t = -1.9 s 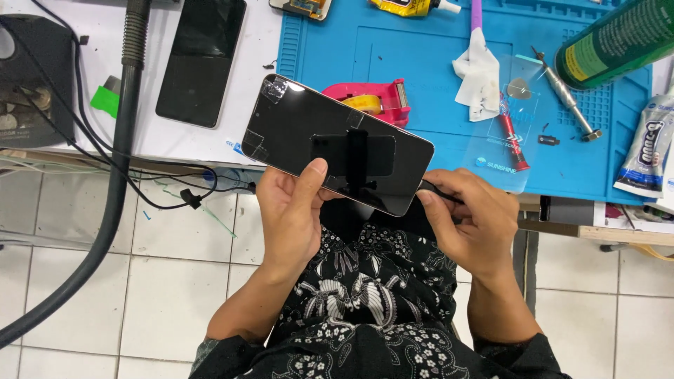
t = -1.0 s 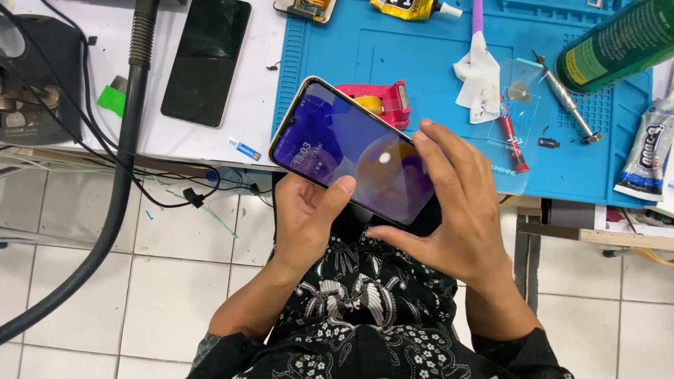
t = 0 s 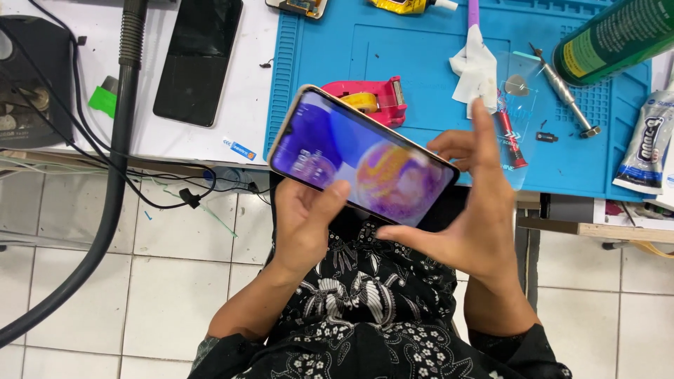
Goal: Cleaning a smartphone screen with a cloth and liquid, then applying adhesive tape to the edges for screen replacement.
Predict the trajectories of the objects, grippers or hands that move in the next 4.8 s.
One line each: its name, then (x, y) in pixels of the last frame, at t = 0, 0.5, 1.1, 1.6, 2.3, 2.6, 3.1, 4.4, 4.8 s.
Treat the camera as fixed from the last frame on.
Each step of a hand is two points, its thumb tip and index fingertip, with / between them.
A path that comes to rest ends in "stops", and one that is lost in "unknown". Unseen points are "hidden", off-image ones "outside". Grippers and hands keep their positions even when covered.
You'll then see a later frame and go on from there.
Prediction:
peach-edged smartphone: (362, 158) (356, 153) (380, 210) (381, 203) (376, 202) (380, 208) (382, 211) (383, 203) (383, 201)
left hand: (343, 185)/(343, 174) (288, 206)/(314, 174) (384, 217)/(390, 186) (389, 204)/(376, 198) (382, 201)/(367, 197) (394, 213)/(386, 202) (390, 214)/(384, 202) (400, 207)/(385, 197) (391, 202)/(377, 198)
right hand: (381, 233)/(481, 108) (428, 182)/(415, 154) (407, 225)/(389, 200) (423, 199)/(401, 191) (416, 203)/(395, 188) (402, 196)/(407, 208) (417, 213)/(396, 201) (403, 187)/(412, 199) (418, 206)/(394, 188)

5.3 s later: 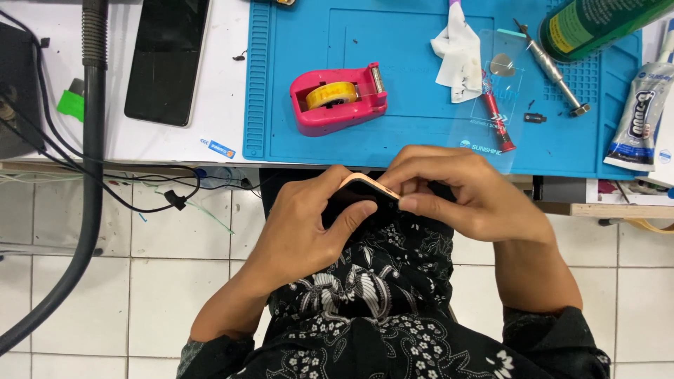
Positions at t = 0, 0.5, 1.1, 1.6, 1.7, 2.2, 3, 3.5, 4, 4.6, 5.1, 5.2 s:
left hand: (374, 204)/(365, 194) (376, 188)/(361, 188) (377, 196)/(364, 189) (382, 209)/(368, 196) (374, 201)/(365, 189) (377, 202)/(370, 189) (388, 215)/(380, 198) (388, 215)/(376, 200) (387, 212)/(373, 201) (387, 216)/(370, 209) (385, 212)/(375, 203) (377, 205)/(371, 192)
right hand: (397, 201)/(379, 194) (394, 181)/(383, 179) (395, 188)/(381, 187) (379, 181)/(394, 200) (393, 195)/(380, 188) (397, 196)/(382, 189) (393, 203)/(403, 206) (390, 201)/(399, 204) (386, 202)/(396, 202) (368, 188)/(404, 207) (375, 197)/(400, 207) (392, 207)/(381, 196)

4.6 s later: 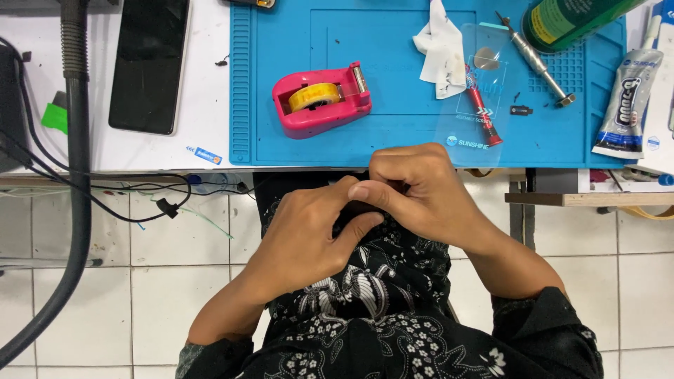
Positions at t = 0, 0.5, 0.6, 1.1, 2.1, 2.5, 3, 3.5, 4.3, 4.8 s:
peach-edged smartphone: (356, 208) (352, 205) (351, 201) (347, 201) (329, 190) (333, 190) (325, 194) (331, 192) (351, 207) (353, 206)
crumpled white cloth: (440, 52) (440, 52) (440, 52) (440, 52) (440, 52) (440, 52) (440, 52) (439, 51) (412, 188) (425, 186)
left hand: (374, 216)/(357, 209) (372, 211)/(361, 203) (362, 205)/(357, 193) (356, 202)/(346, 190) (334, 176)/(320, 176) (337, 177)/(332, 171) (328, 172)/(315, 176) (333, 175)/(315, 184) (369, 192)/(351, 199) (359, 188)/(326, 203)
right hand: (352, 189)/(390, 206) (360, 197)/(385, 206) (377, 206)/(366, 196) (405, 194)/(369, 175) (407, 172)/(379, 135) (377, 167)/(346, 157) (415, 142)/(401, 115) (459, 47)/(458, 43) (408, 169)/(414, 183) (445, 213)/(430, 176)

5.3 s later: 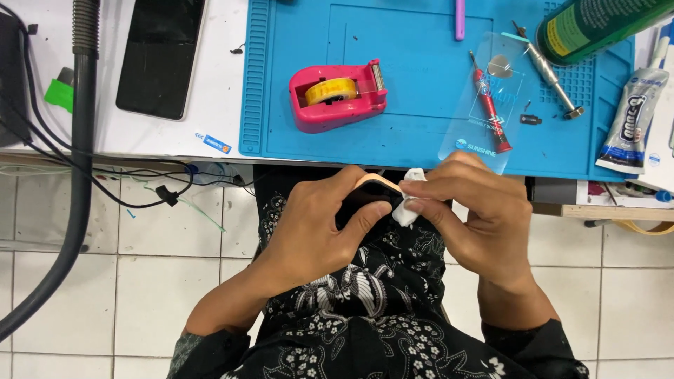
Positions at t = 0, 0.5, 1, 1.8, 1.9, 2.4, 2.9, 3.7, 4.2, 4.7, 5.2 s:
peach-edged smartphone: (369, 202) (379, 214) (380, 221) (367, 212) (367, 210) (362, 207) (382, 198) (378, 203) (368, 207) (333, 203) (314, 203)
crumpled white cloth: (411, 197) (437, 181) (410, 190) (378, 178) (383, 178) (384, 182) (448, 165) (476, 159) (445, 190) (423, 70) (416, 63)
left hand: (385, 205)/(378, 192) (386, 214)/(376, 194) (397, 225)/(394, 205) (375, 202)/(369, 194) (372, 202)/(364, 199) (370, 202)/(357, 206) (391, 195)/(373, 194) (390, 191)/(336, 206) (386, 194)/(345, 209) (348, 180)/(326, 188) (316, 166)/(325, 166)
right hand: (405, 199)/(405, 189) (430, 177)/(445, 161) (375, 183)/(381, 189) (367, 184)/(367, 174) (364, 183)/(367, 174) (363, 183)/(376, 176) (419, 151)/(426, 150) (483, 153)/(444, 153) (419, 196)/(423, 186) (426, 60)/(440, 18) (365, 128)/(350, 61)

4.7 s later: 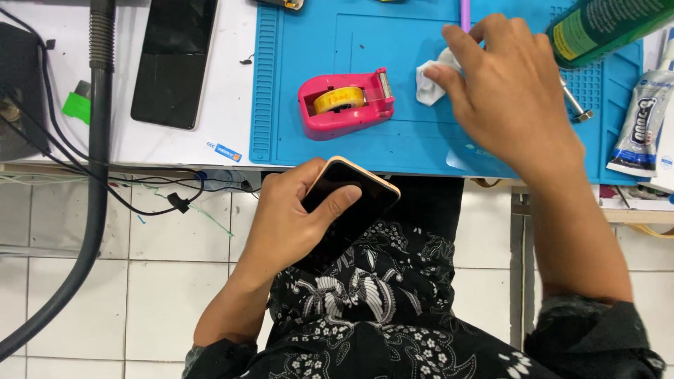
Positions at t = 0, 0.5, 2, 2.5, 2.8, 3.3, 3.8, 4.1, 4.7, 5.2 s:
peach-edged smartphone: (344, 211) (325, 211) (328, 197) (346, 216) (349, 217) (374, 263) (387, 281) (382, 269) (357, 228) (353, 214)
crumpled white cloth: (434, 80) (419, 93) stops
pink tape dispenser: (345, 104) (345, 104) (328, 108) (328, 108) (328, 108) (328, 108) (328, 108) (328, 108) (333, 117) (335, 116)
strip of clear tape: hidden hidden hidden hidden hidden hidden hidden hidden (389, 104) (397, 180)
left hand: (358, 187)/(337, 195) (328, 175)/(336, 174) (331, 175)/(332, 173) (361, 197)/(338, 202) (364, 202)/(349, 200) (383, 269)/(378, 169) (388, 286)/(394, 247) (386, 276)/(385, 244) (365, 231)/(359, 207) (364, 208)/(357, 190)
right hand: (435, 68)/(449, 27) (374, 136)/(359, 70) (394, 91)/(418, 83) (347, 166)/(374, 182) (343, 190)/(379, 166) (383, 249)/(385, 244) (381, 155)/(383, 112) (375, 103)/(359, 98) (388, 100)/(415, 105) (408, 161)/(409, 170)

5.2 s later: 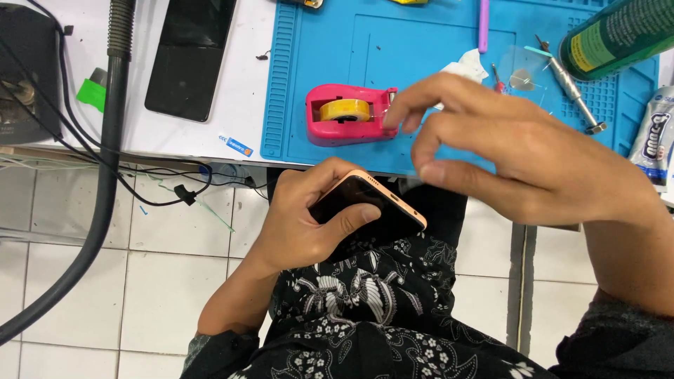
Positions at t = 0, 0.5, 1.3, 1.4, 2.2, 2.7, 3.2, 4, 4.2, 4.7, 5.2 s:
peach-edged smartphone: (365, 214) (367, 206) (380, 231) (356, 213) (345, 203) (339, 188) (343, 184) (359, 210) (365, 238) (354, 196) (451, 168)
strip of clear tape: hidden hidden hidden hidden (319, 137) (308, 123) (310, 122) (332, 143) hidden hidden hidden
strip of clear tape: (413, 181) (405, 203) hidden hidden (366, 151) (354, 130) (363, 128) (391, 160) hidden hidden hidden
strip of clear tape: hidden hidden hidden hidden (404, 108) (399, 110) (409, 108) (400, 177) (395, 202) hidden hidden
left hand: (377, 208)/(370, 190) (381, 199)/(375, 183) (365, 217)/(361, 190) (346, 188)/(338, 167) (337, 153)/(341, 132) (329, 136)/(328, 125) (333, 135)/(329, 124) (352, 158)/(355, 140) (374, 178)/(395, 166) (320, 143)/(336, 124) (397, 217)/(406, 177)
right hand: (425, 163)/(425, 172) (398, 214)/(425, 191) (402, 221)/(411, 206) (395, 148)/(404, 123) (402, 95)/(436, 99) (402, 113)/(423, 111) (427, 104)/(429, 107) (411, 178)/(416, 178) (399, 213)/(407, 182) (382, 286)/(377, 161) (453, 108)/outside

